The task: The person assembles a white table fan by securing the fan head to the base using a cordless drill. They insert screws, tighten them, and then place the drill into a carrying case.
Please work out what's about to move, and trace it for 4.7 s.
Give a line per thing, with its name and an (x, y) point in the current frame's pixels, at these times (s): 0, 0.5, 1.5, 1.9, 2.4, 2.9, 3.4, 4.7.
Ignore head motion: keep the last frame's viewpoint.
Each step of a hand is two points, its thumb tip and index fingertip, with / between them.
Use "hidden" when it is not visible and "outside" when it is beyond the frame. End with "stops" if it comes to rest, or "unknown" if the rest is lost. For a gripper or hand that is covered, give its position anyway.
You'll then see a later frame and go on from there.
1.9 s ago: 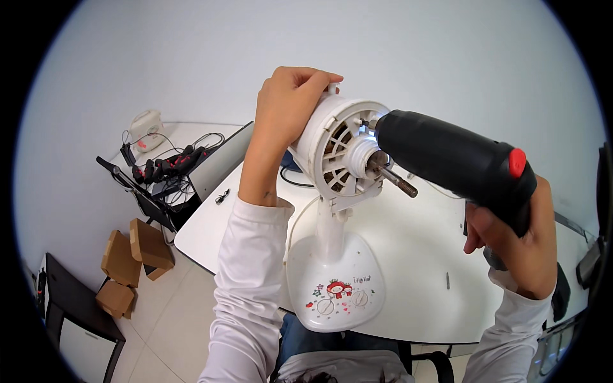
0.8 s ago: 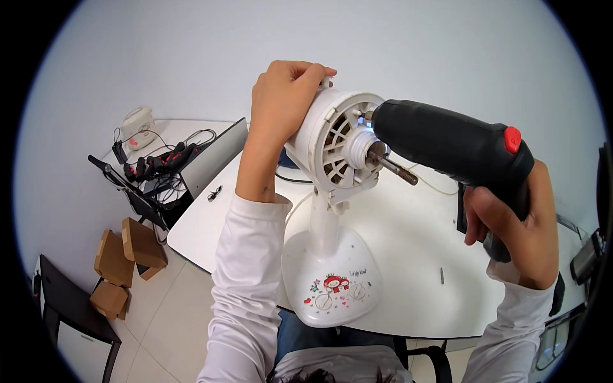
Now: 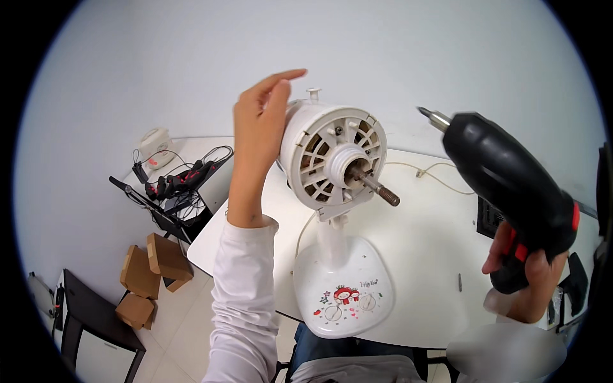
white table fan: (332, 203) (342, 202) (332, 201) (331, 206) (333, 204) (332, 198) (334, 195) (352, 192)
black and red cordless drill: (512, 187) (442, 190) (438, 187) (441, 163) (445, 147) (440, 135) (443, 137) (425, 250)
small metal screw: hidden hidden hidden (376, 116) (498, 248) (424, 228) (422, 211) hidden
left hand: (283, 80)/(300, 74) (318, 144)/(333, 105) (293, 96)/(316, 82) (307, 89)/(329, 90) (298, 94)/(313, 91) (301, 95)/(312, 92) (294, 91)/(306, 89) (303, 133)/(297, 104)
right hand: (534, 250)/(507, 197) (453, 248)/(444, 203) (444, 245)/(444, 209) (460, 218)/(464, 165) (467, 205)/(484, 152) (466, 172)/(466, 148) (467, 163)/(453, 155) (481, 230)/(484, 221)

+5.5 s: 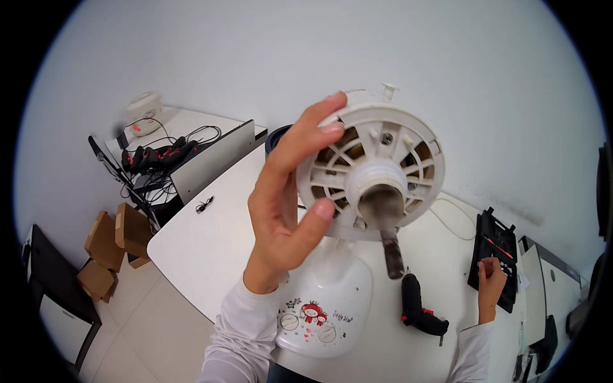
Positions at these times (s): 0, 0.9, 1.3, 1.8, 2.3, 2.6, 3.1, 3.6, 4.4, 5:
white table fan: (350, 228) (336, 230) (344, 228) (347, 227) (349, 224) (347, 225) (343, 221) (345, 225) (346, 217) (349, 212)
left hand: (330, 204)/(329, 122) (336, 204)/(333, 108) (341, 211)/(319, 109) (343, 219)/(316, 118) (352, 244)/(320, 122) (353, 239)/(319, 123) (361, 234)/(320, 125) (366, 225)/(319, 124) (363, 216)/(313, 127) (374, 211)/(317, 114)
right hand: (482, 263)/(484, 263) (395, 262)/(405, 247) (376, 245)/(390, 234) (391, 230)/(409, 219) (397, 218)/(410, 208) (389, 220)/(404, 211) (384, 217)/(399, 212) (398, 215)/(410, 208) (377, 226)/(389, 214) (377, 212)/(393, 206)

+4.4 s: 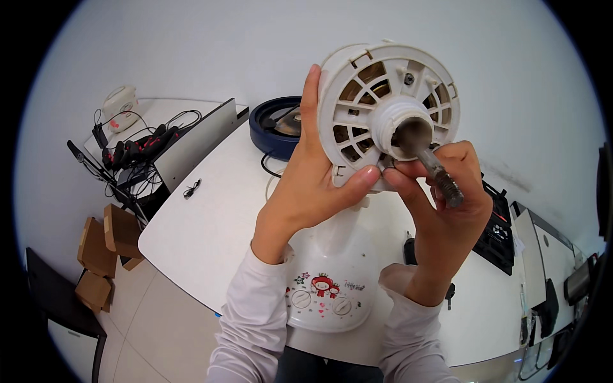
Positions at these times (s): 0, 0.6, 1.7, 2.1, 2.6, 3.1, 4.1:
left hand: (376, 173)/(312, 88) (384, 169)/(319, 72) (392, 165)/(322, 73) (393, 164)/(323, 73) (393, 165)/(322, 74) (391, 164)/(319, 74) (372, 155)/(327, 75)
right hand: (392, 182)/(407, 166) (394, 165)/(408, 158) (401, 159)/(414, 159) (408, 158)/(426, 158) (409, 162)/(425, 157) (404, 160)/(420, 159) (454, 216)/(461, 204)

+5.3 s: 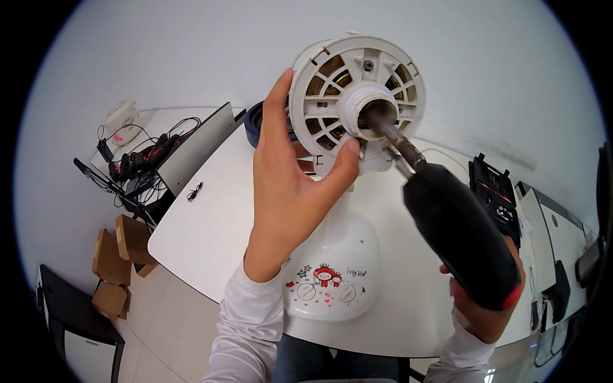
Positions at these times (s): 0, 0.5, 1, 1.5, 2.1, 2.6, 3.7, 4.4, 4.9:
white table fan: (330, 165) (327, 167) (326, 164) (346, 167) (347, 167) (340, 166) (337, 162) (337, 160) (337, 169)
black and red cordless drill: (462, 239) (435, 224) (429, 228) (421, 240) (422, 238) (423, 235) (426, 242) (418, 244) (423, 249)
left hand: (351, 145)/(291, 80) (352, 144)/(302, 86) (347, 145)/(292, 75) (330, 137)/(284, 74) (333, 138)/(287, 77) (351, 188)/(316, 109) (361, 162)/(330, 109) (360, 162)/(328, 107) (354, 171)/(338, 120)
right hand: (441, 284)/(466, 250) (438, 268)/(446, 225) (426, 278)/(444, 235) (422, 288)/(445, 252) (416, 302)/(452, 248) (415, 292)/(448, 248) (417, 292)/(447, 257) (415, 301)/(457, 256) (415, 310)/(466, 258)

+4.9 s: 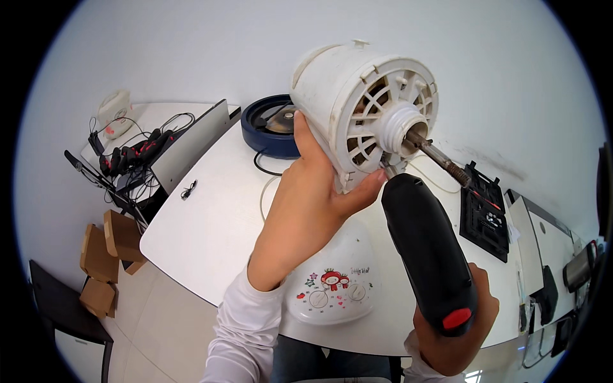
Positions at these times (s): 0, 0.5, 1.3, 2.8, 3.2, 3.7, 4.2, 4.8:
black and red cordless drill: (429, 254) (445, 258) (453, 248) (469, 234) (464, 234) (467, 231) (466, 231) (459, 231)
left hand: (366, 178)/(352, 128) (366, 177)/(322, 111) (374, 177)/(294, 113) (369, 169)/(294, 114) (360, 170)/(274, 114) (363, 169)/(274, 111) stops
right hand: (418, 310)/(467, 262) (421, 321)/(464, 261) (425, 307)/(461, 261) (425, 306)/(450, 255) (443, 296)/(454, 253) (439, 299)/(456, 257) (442, 294)/(465, 242) (437, 294)/(474, 236)

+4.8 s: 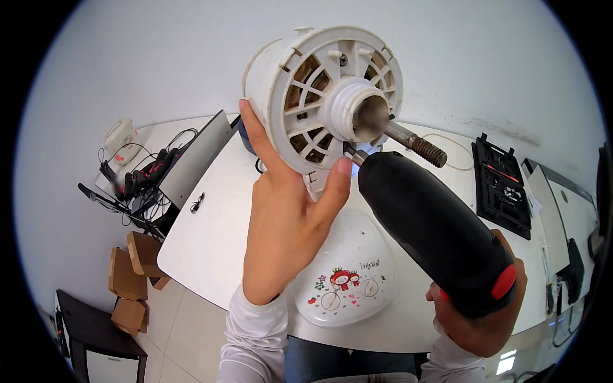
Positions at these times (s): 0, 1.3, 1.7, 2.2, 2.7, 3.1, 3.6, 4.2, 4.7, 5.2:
white table fan: (320, 174) (326, 177) (323, 185) (360, 185) (361, 182) (349, 179) (303, 176) (322, 201) (316, 210) (315, 211)
black and red cordless drill: (437, 234) (464, 261) (525, 251) (452, 245) (440, 251) (412, 259) stops
small metal screw: hidden hidden hidden (477, 206) (477, 206) (479, 196) (483, 168) (291, 154) (273, 163) (279, 150)
left hand: (341, 161)/(243, 114) (347, 163)/(246, 117) (344, 176)/(242, 116) (356, 189)/(274, 69) (328, 177)/(253, 78) (332, 188)/(254, 76) (320, 177)/(276, 77) (346, 163)/(260, 71) (353, 164)/(264, 71) (353, 161)/(262, 73)
right hand: (443, 293)/(485, 223) (444, 295)/(475, 227) (497, 301)/(501, 265) (435, 266)/(443, 247) (427, 266)/(432, 246) (474, 208)/(477, 200) (485, 183)/(493, 174) (357, 142)/(358, 128) (356, 141)/(350, 132) (362, 142)/(360, 128)

